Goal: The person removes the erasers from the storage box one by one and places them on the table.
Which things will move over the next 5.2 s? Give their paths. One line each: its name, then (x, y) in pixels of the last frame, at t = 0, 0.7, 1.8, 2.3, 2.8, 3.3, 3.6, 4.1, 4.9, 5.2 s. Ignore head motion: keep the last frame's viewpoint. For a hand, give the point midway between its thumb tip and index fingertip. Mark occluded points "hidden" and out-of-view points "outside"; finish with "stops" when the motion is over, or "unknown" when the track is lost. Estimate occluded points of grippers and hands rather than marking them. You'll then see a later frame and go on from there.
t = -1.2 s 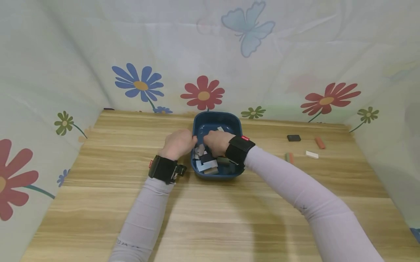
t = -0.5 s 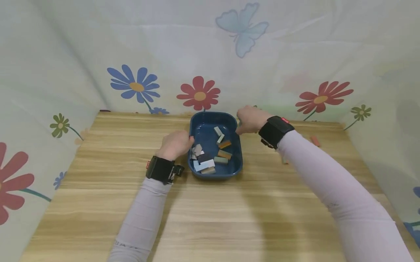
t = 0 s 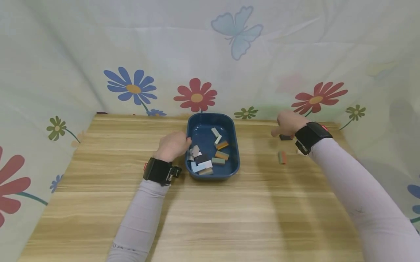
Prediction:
right hand: (279, 133) (277, 142) (276, 143) (263, 129) (221, 127) (219, 131) (216, 130) (215, 131) (220, 127) (248, 116)

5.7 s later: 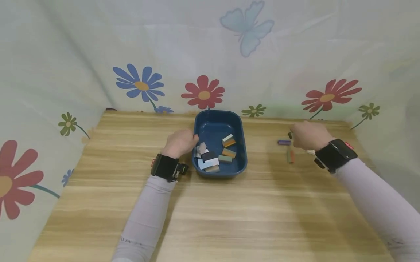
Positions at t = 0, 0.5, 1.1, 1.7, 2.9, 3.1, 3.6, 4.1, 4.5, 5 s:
pale green eraser: (291, 135) (311, 164) (320, 173) (323, 172) stops
right hand: (295, 140) (308, 163) (317, 173) (318, 171) (229, 148) (216, 148) (211, 150) (208, 151) (207, 149) (224, 130)

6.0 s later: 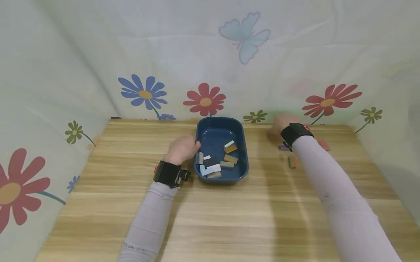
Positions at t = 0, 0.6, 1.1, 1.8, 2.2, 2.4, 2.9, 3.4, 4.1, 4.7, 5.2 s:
right hand: (274, 132) (274, 132) (274, 132) (234, 134) (212, 160) (210, 165) (213, 171) (213, 171) (233, 144) (262, 148) (269, 153)

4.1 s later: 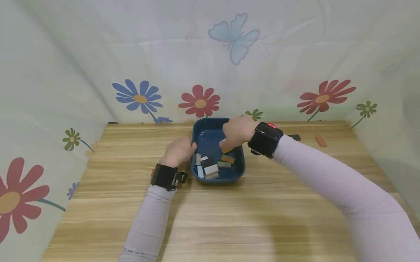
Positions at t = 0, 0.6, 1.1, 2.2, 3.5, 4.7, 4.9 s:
right hand: (229, 144) (258, 147) (266, 151) (255, 139) (227, 149) (250, 119) (270, 119)

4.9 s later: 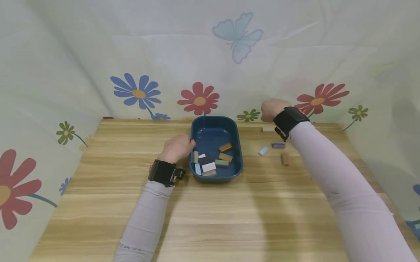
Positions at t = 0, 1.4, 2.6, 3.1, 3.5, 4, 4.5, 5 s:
right hand: (268, 119) (276, 168) (230, 142) (223, 140) (221, 145) (224, 145) (222, 139) (248, 124)

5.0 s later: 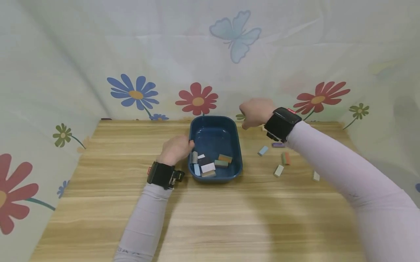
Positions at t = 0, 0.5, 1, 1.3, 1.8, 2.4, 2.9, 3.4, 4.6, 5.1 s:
left hand: (194, 145) (194, 146) (195, 145) (195, 146) (195, 146) (195, 147) (193, 146) (193, 145) (212, 154) (210, 158)
right hand: (247, 123) (264, 158) (265, 168) (264, 170) (249, 152) (241, 148) stops

